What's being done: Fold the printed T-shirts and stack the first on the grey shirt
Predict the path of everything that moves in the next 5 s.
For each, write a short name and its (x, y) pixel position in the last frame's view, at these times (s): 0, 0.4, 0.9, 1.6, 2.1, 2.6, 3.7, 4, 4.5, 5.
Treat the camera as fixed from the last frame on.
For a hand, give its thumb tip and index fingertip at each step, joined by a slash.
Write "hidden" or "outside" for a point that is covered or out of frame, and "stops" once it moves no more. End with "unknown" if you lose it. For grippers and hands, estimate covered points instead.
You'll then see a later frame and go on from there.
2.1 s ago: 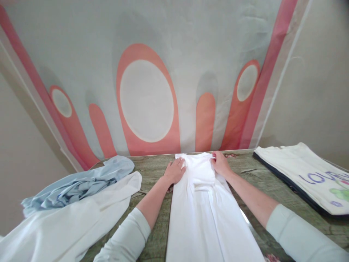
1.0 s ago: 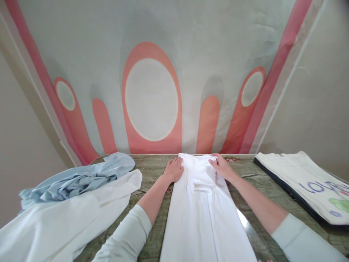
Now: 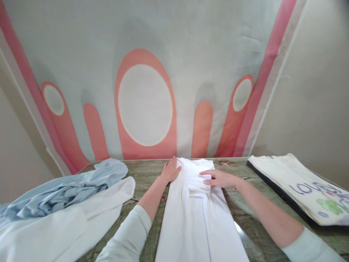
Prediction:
white T-shirt: (197, 210) (199, 216) (199, 214) (204, 221) (203, 221) (205, 222) (201, 216) (200, 216) (201, 217) (201, 220)
left hand: (180, 168)/(177, 160) (181, 167)/(180, 160) (195, 183)/(194, 173) (210, 197)/(209, 187) (209, 191)/(211, 190) (213, 200)/(216, 195) (203, 201)/(204, 187) stops
right hand: (205, 182)/(200, 176) (212, 192)/(202, 183) (215, 166)/(213, 165) (212, 168)/(212, 167) (213, 168)/(212, 165) (214, 169)/(212, 166) (191, 170)/(190, 163) (176, 175)/(173, 168) (183, 169)/(183, 163) (203, 178)/(199, 169)

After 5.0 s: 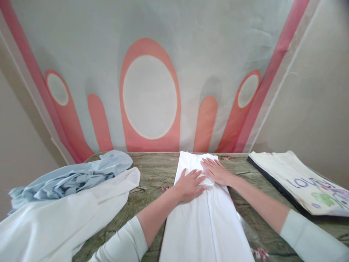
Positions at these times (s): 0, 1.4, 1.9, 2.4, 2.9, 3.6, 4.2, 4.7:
white T-shirt: (203, 207) (212, 216) stops
left hand: (206, 189)/(208, 179) (193, 182)/(191, 169) (191, 191)/(192, 178) unknown
right hand: (205, 170)/(201, 162) (208, 187)/(201, 174) (199, 179)/(195, 179) (197, 180)/(196, 181) (198, 179)/(199, 180) (199, 176)/(198, 177) (205, 179)/(194, 178) (229, 184)/(216, 183)

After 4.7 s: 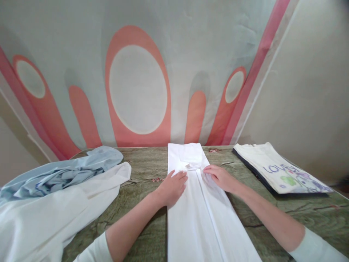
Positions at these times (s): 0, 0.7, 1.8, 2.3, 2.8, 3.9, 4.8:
white T-shirt: (198, 202) (200, 203) (199, 203) (199, 203) (200, 203) (202, 199) (205, 220)
left hand: (185, 185)/(190, 180) (194, 169)/(193, 169) (194, 169)/(194, 169) (196, 170)/(197, 170) (193, 170)/(193, 172) (217, 230)/(222, 222) (204, 198)/(209, 192)
right hand: (213, 173)/(202, 173) (209, 176)/(200, 176) (206, 178)/(197, 175) (204, 180)/(195, 178) (204, 177)/(197, 175) (211, 178)/(199, 172) (207, 175)/(200, 171)

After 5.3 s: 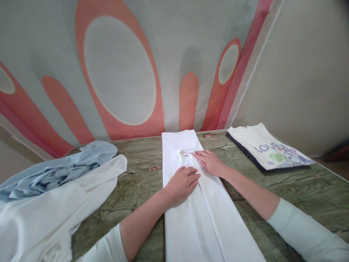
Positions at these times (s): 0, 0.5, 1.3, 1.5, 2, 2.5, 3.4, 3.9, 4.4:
white T-shirt: (198, 196) (199, 197) (196, 193) (196, 191) (193, 186) (191, 183) stops
left hand: (198, 182)/(203, 178) (200, 186)/(204, 181) (187, 158)/(187, 157) (186, 155)/(186, 154) (182, 145)/(182, 147) (169, 137)/(172, 138) (169, 138)/(173, 138) (174, 145)/(169, 137) (176, 147)/(170, 137)
right hand: (200, 160)/(193, 155) (200, 160)/(193, 154) (199, 162)/(195, 159) (196, 166)/(191, 160) (196, 166)/(191, 160) (178, 160)/(177, 161) (178, 155)/(172, 155) (188, 153)/(185, 154) (191, 153)/(187, 153)

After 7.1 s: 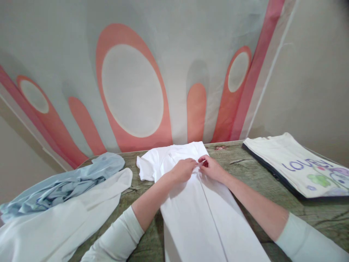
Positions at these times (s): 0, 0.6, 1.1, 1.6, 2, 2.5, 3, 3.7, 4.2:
left hand: (192, 169)/(199, 165) (187, 175)/(190, 176) (183, 173)/(186, 174) (200, 177)/(198, 165) (201, 182)/(192, 167) (204, 158)/(200, 154) (188, 162)/(178, 155) (191, 157)/(184, 150) (195, 157)/(194, 150)
right hand: (201, 168)/(199, 163) (203, 166)/(199, 167) (203, 167)/(196, 168) (202, 168)/(195, 170) (202, 168)/(195, 170) (201, 169)/(196, 171) (202, 169)/(195, 170) (203, 169)/(200, 169) (205, 166)/(201, 164)

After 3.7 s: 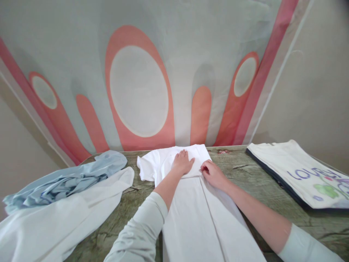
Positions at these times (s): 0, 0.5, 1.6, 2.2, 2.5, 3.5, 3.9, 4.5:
white T-shirt: (197, 204) (196, 204) (198, 208) (200, 211) (199, 212) (199, 210) (198, 208) (198, 207)
left hand: (194, 159)/(187, 152) (198, 159)/(197, 152) (185, 177)/(190, 175) (184, 176)/(190, 173) (183, 175)/(188, 174) (191, 183)/(188, 173) (191, 185)/(186, 173) (191, 185)/(185, 172)
right hand: (206, 172)/(202, 171) (208, 169)/(203, 167) (207, 180)/(200, 175) (209, 195)/(199, 182) (208, 196)/(197, 185) (207, 197)/(208, 178) (198, 187)/(200, 170) (196, 166)/(199, 157)

